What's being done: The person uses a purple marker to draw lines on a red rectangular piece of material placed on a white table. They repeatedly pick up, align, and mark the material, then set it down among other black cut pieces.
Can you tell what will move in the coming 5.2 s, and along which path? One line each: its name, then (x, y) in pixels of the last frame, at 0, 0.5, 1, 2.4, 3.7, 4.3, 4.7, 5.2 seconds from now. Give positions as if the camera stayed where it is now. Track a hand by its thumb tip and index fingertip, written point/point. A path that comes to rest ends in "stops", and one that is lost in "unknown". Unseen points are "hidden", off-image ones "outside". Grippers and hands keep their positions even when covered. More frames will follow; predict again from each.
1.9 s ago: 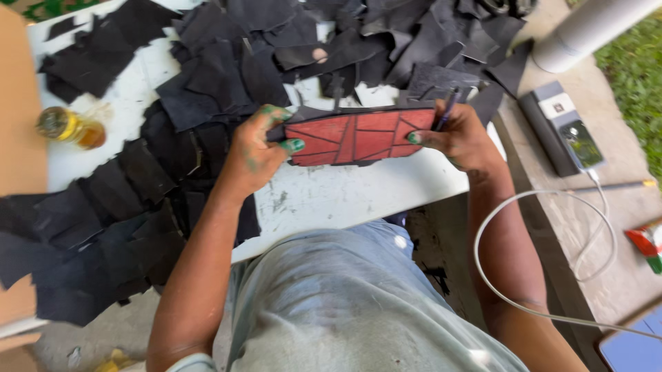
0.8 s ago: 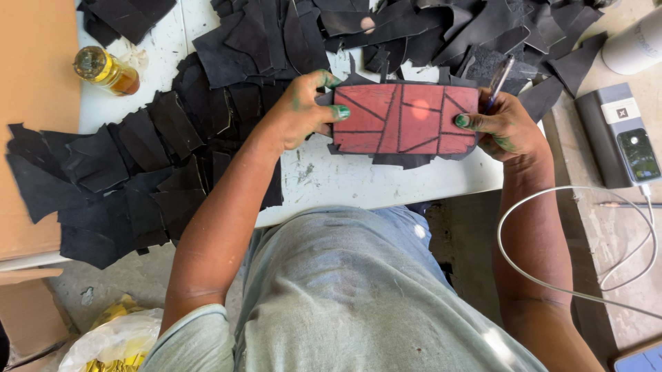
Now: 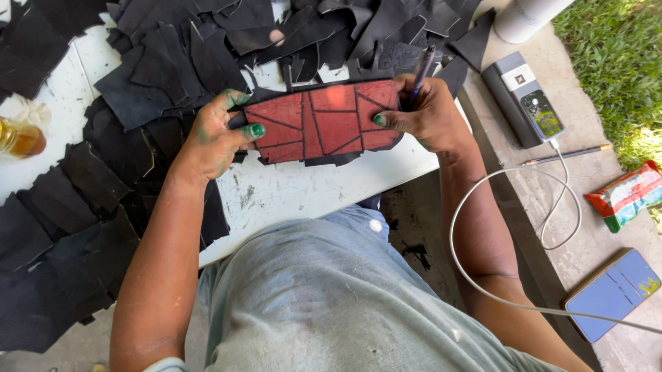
red rectangular template with black lines: (324, 121) (334, 136) (333, 147) (336, 144) (337, 143) (341, 144) (341, 140) (345, 137)
black leather patchwork panel: (324, 123) (333, 138) (333, 150) (336, 147) (335, 145) (339, 146) (339, 141) (342, 140)
purple marker pen: (421, 75) (418, 88) (390, 104) (386, 113) (267, 115) (272, 138) (272, 154) (279, 157)
left hand: (262, 131)/(255, 106) (274, 149)/(259, 114) (287, 155)/(270, 134) (294, 153)/(318, 124) (369, 196)/(343, 145) (371, 198)/(347, 157) (373, 197)/(348, 164) (372, 198)/(349, 176)
right hand: (378, 116)/(382, 102) (380, 125)/(384, 108) (376, 139)/(391, 117) (379, 136)/(379, 105) (271, 144)/(273, 136) (275, 167)/(272, 160) (275, 176)/(273, 167) (283, 174)/(288, 166)

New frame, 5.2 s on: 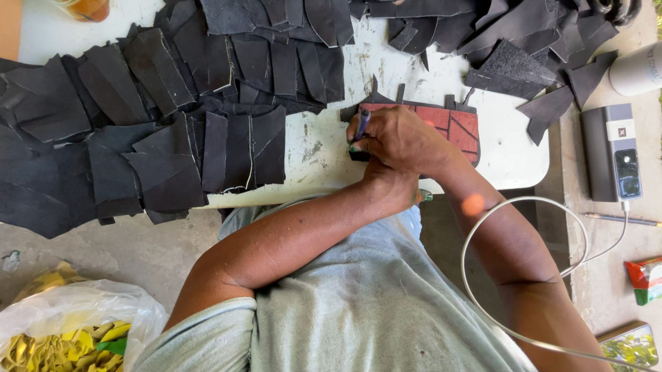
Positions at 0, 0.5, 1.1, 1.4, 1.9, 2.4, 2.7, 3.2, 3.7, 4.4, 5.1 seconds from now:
red rectangular template with black lines: (418, 131) (417, 130) (415, 135) (415, 136) (415, 134) (408, 140) (411, 142) (408, 141) (408, 140) (414, 141) (408, 137)
black leather patchwork panel: (414, 132) (413, 131) (412, 135) (412, 137) (412, 135) (406, 142) (408, 143) (406, 143) (405, 140) (411, 142) (406, 138)
purple marker pen: (360, 128) (361, 123) (366, 85) (372, 77) (367, 85) (424, 70) (493, 86) (433, 85) (392, 72) (517, 92) (374, 61)
left hand: (421, 202)/(403, 171) (421, 200)/(403, 175) (422, 194)/(419, 139) (420, 191)/(419, 137) (416, 190)/(419, 136) (401, 165)/(422, 133) (412, 164)/(433, 131) (411, 162)/(431, 132) (412, 160)/(437, 130) (424, 165)/(437, 132) (412, 160)/(437, 127)
right hand: (358, 147)/(365, 141) (355, 151)/(356, 140) (358, 110)/(362, 102) (364, 99)/(362, 91) (359, 104)/(360, 95) (408, 95)/(406, 88) (470, 110)/(469, 103) (439, 109)/(445, 93) (377, 98)/(376, 91) (496, 112)/(492, 108) (372, 89)/(366, 80)

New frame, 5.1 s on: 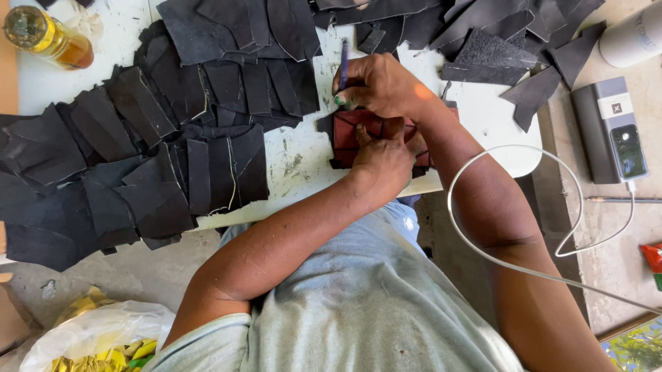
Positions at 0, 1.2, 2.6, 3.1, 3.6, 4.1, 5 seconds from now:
purple marker pen: (342, 70) (427, 68) (500, 140) (498, 122) (492, 150) stops
left hand: (400, 161)/(421, 125) (399, 154)/(416, 125) (419, 151)/(441, 122) stops
right hand: (345, 98)/(338, 90) (408, 97)/(407, 90) (477, 148)/(478, 141) (475, 140)/(476, 134) (470, 162)/(470, 156) (468, 159)/(467, 152) (471, 157)/(469, 150)

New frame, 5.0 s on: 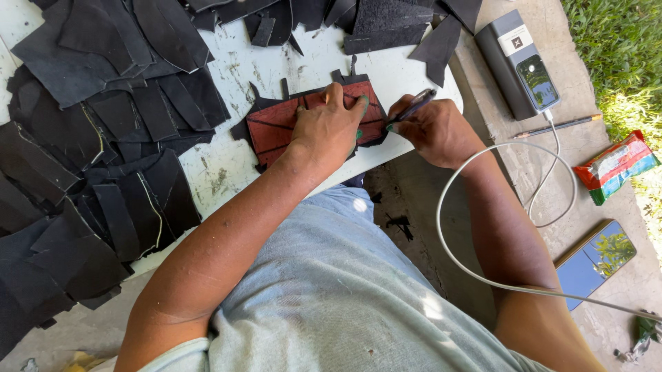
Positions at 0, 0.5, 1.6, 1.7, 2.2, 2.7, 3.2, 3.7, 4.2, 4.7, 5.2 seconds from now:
purple marker pen: (410, 110) (399, 127) (383, 128) (372, 137) (335, 151) (360, 146) (415, 118) (387, 127) (368, 128) (368, 131) (357, 135)
left hand: (350, 129)/(358, 94) (343, 124)/(355, 96) (322, 129)/(349, 108) (319, 133)/(342, 117) (312, 141)/(340, 116) (310, 132)/(342, 116) (301, 131)/(344, 118) (301, 131)/(345, 119) (292, 135)/(339, 120) (292, 135)/(340, 120) (277, 143)/(335, 125)
right hand: (395, 125)/(392, 118) (386, 141)/(381, 133) (361, 149)/(360, 138) (351, 151)/(351, 141) (320, 167)/(317, 159) (342, 160)/(336, 150) (400, 135)/(390, 130) (374, 141)/(367, 135) (362, 145)/(359, 137) (352, 148)/(345, 143) (336, 156)/(328, 149)

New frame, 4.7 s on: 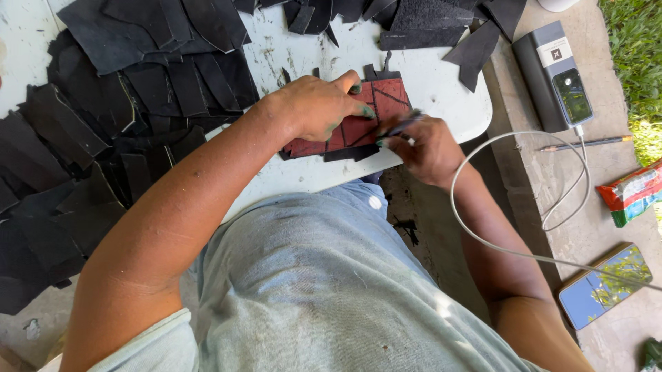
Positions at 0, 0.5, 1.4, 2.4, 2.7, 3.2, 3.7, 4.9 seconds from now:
purple marker pen: (399, 126) (388, 130) (322, 162) (351, 152) (373, 147) (414, 130) (357, 86) (311, 131)
left hand: (320, 122)/(370, 113) (304, 129)/(363, 118) (307, 131)/(367, 119) (312, 133)/(365, 119) (306, 135)/(363, 117) (324, 126)/(360, 122) (396, 190)/(369, 143) (391, 188)/(368, 150)
right hand: (381, 142)/(374, 137) (364, 148)/(356, 141) (313, 169)/(305, 159) (340, 163)/(330, 153) (358, 157)/(346, 149) (399, 145)/(390, 136) (342, 113)/(336, 108) (309, 153)/(314, 147)

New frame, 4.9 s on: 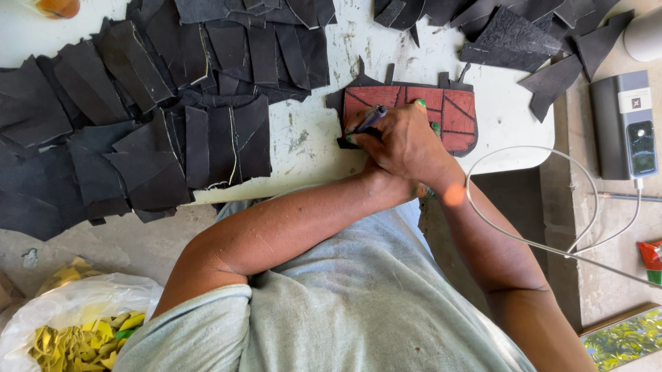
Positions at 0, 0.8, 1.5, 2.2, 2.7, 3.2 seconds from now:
purple marker pen: (367, 122) (350, 55) (399, 46) (397, 34) (502, 55) (527, 83)
left hand: (425, 196)/(409, 154) (433, 192)/(429, 140) (415, 145)/(439, 119) (418, 144)/(447, 117) (425, 140)/(454, 114) (426, 132)/(452, 111)
right hand: (360, 143)/(365, 138) (345, 90)/(343, 79) (383, 73)/(377, 64) (370, 67)/(367, 58) (473, 80)/(472, 70) (496, 100)/(496, 94)

